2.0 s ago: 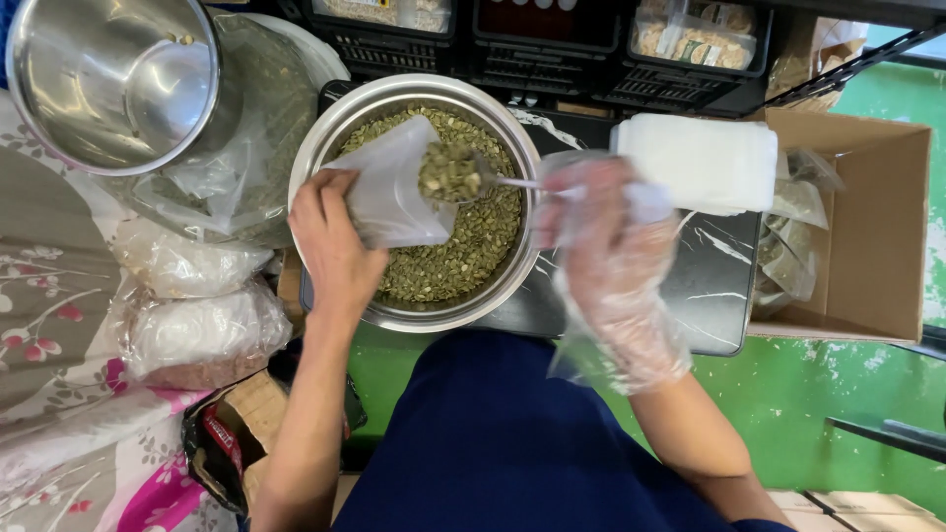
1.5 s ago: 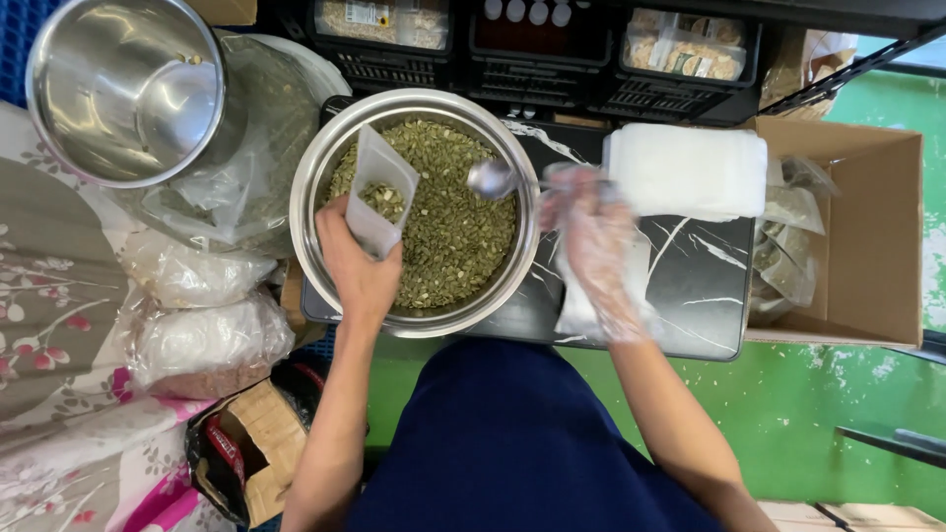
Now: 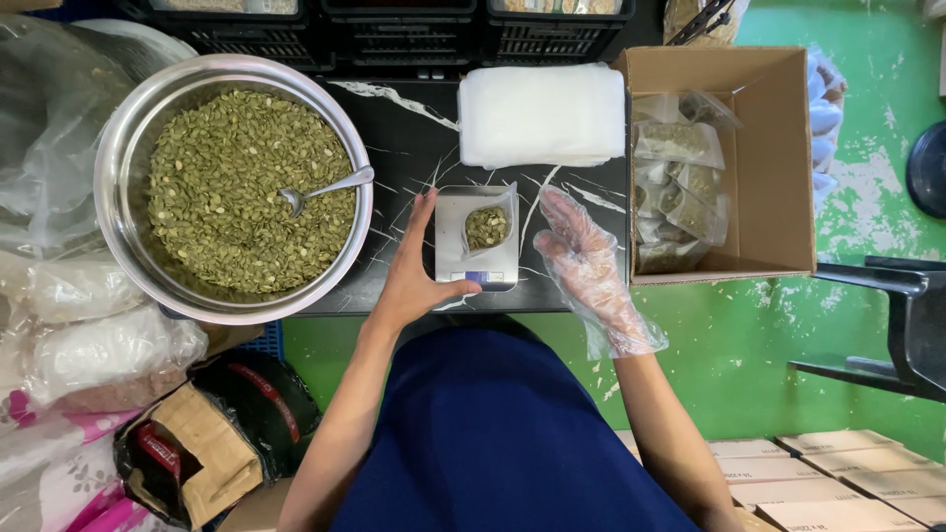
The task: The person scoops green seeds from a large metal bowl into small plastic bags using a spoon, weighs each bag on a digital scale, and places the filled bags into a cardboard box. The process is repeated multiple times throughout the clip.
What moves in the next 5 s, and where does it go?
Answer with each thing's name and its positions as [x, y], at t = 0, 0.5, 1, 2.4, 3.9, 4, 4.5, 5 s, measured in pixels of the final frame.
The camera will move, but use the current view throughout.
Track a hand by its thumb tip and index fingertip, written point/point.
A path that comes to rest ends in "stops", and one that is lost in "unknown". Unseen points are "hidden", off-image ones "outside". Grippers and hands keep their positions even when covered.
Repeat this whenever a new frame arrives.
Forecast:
metal spoon: [324, 189] [324, 189] [324, 189] [331, 190] [206, 189] [228, 175] [317, 198] [329, 186]
small translucent plastic pouch: [488, 228] [488, 228] [488, 228] [128, 264] [178, 201] [178, 198] [164, 218] [465, 237]
left hand: [483, 291]/[433, 193] [474, 278]/[432, 193] [446, 275]/[424, 197] [193, 269]/[139, 246] [179, 245]/[149, 196] [186, 243]/[150, 198] [230, 244]/[187, 193] [466, 264]/[475, 219]
right hand: [533, 240]/[543, 197] [518, 238]/[530, 193] [533, 235]/[547, 191] [364, 171]/[379, 169] [203, 165]/[199, 193] [242, 138]/[223, 173] [330, 180]/[323, 169] [496, 225]/[489, 218]

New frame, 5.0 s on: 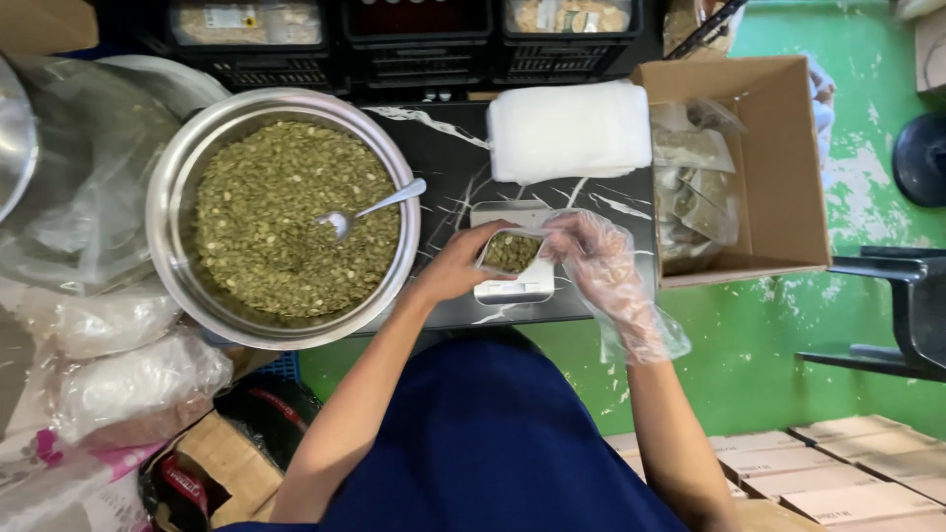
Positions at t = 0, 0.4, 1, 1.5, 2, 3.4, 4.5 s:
small translucent plastic pouch: [513, 250] [533, 246] [533, 246] [533, 246] [509, 242] [536, 260] [529, 259]
left hand: [510, 276]/[519, 232] [510, 300]/[494, 202] [496, 287]/[472, 218] [518, 295]/[491, 217] [520, 269]/[504, 224] [526, 281]/[526, 233] [500, 290]/[483, 218]
right hand: [548, 238]/[539, 231] [603, 231]/[594, 201] [606, 235]/[602, 212] [599, 238]/[595, 217] [607, 234]/[601, 215] [614, 239]/[606, 225] [622, 239]/[613, 227]

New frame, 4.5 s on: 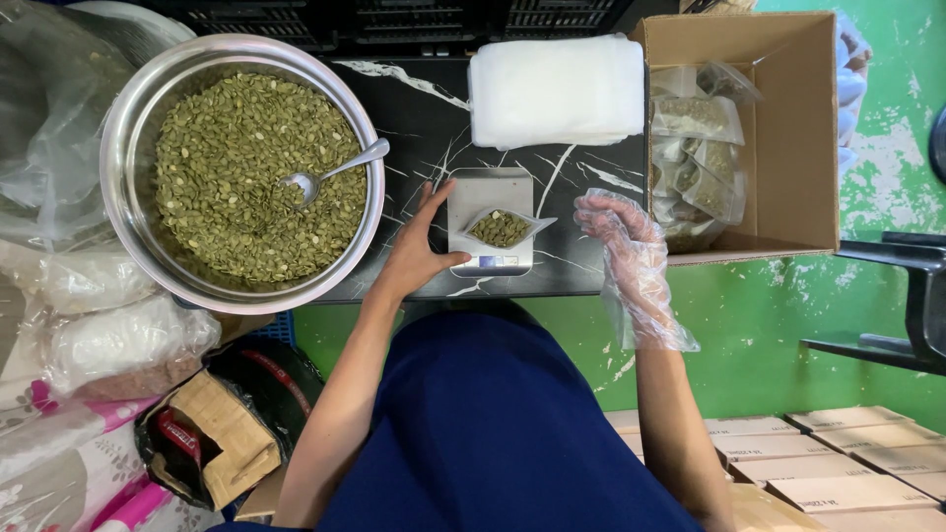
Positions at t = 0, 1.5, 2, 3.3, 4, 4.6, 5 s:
metal spoon: [337, 170] [244, 148] [182, 193] [338, 176] stops
small translucent plastic pouch: [501, 231] [213, 258] [230, 272] [240, 266] [506, 222] [500, 216] [500, 216]
left hand: [469, 262]/[453, 186] [242, 317]/[229, 269] [229, 339]/[249, 286] [282, 304]/[249, 233] [504, 243]/[494, 187] [468, 273]/[428, 199] [476, 269]/[440, 196]
right hand: [596, 213]/[589, 199] [240, 143]/[244, 149] [159, 128]/[203, 164] [368, 159]/[371, 154] [541, 216]/[530, 202] [565, 223]/[562, 205] [563, 220]/[559, 204]

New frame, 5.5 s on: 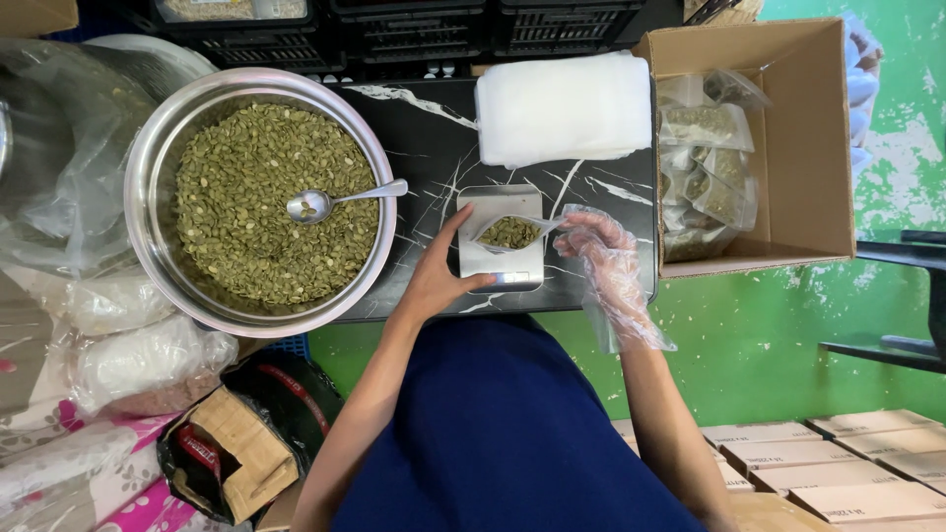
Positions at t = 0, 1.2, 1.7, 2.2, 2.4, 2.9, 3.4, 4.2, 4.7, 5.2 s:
metal spoon: [347, 198] [347, 198] [347, 198] [327, 197] [331, 182] [289, 226] [359, 208] [341, 199] stops
small translucent plastic pouch: [510, 233] [513, 233] [403, 302] [244, 329] [263, 324] [276, 279] [374, 306] [506, 239] stops
left hand: [499, 279]/[472, 202] [511, 269]/[509, 204] [402, 345]/[401, 281] [266, 374]/[254, 308] [272, 378]/[274, 321] [288, 336]/[290, 277] [373, 333]/[374, 272] [487, 277]/[479, 200] stops
right hand: [572, 235]/[567, 218] [573, 239]/[569, 221] [431, 190]/[435, 176] [375, 159]/[367, 166] [399, 147]/[382, 158] [358, 188]/[356, 199] [421, 188]/[409, 177] [561, 245]/[553, 221] [561, 244]/[550, 215] [568, 246]/[553, 215]

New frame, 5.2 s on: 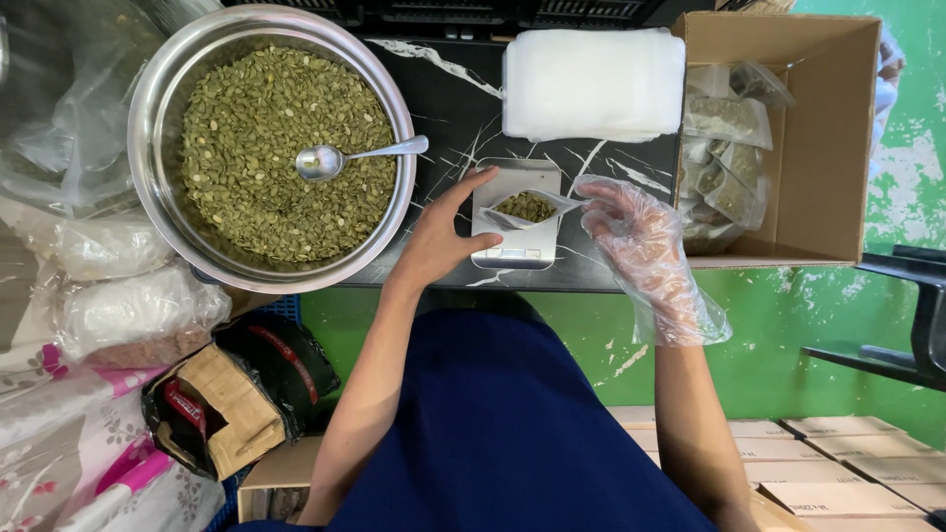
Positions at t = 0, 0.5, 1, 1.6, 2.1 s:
small translucent plastic pouch: [525, 210] [524, 210] [528, 198] [567, 267] [585, 248]
left hand: [501, 243]/[495, 172] [510, 250]/[506, 169] [545, 218]/[539, 187] [592, 254]/[565, 248] [582, 244]/[561, 248]
right hand: [589, 223]/[578, 190] [581, 224]/[582, 192] [550, 203]/[558, 190] [624, 250]/[638, 246] [578, 247]/[618, 225]

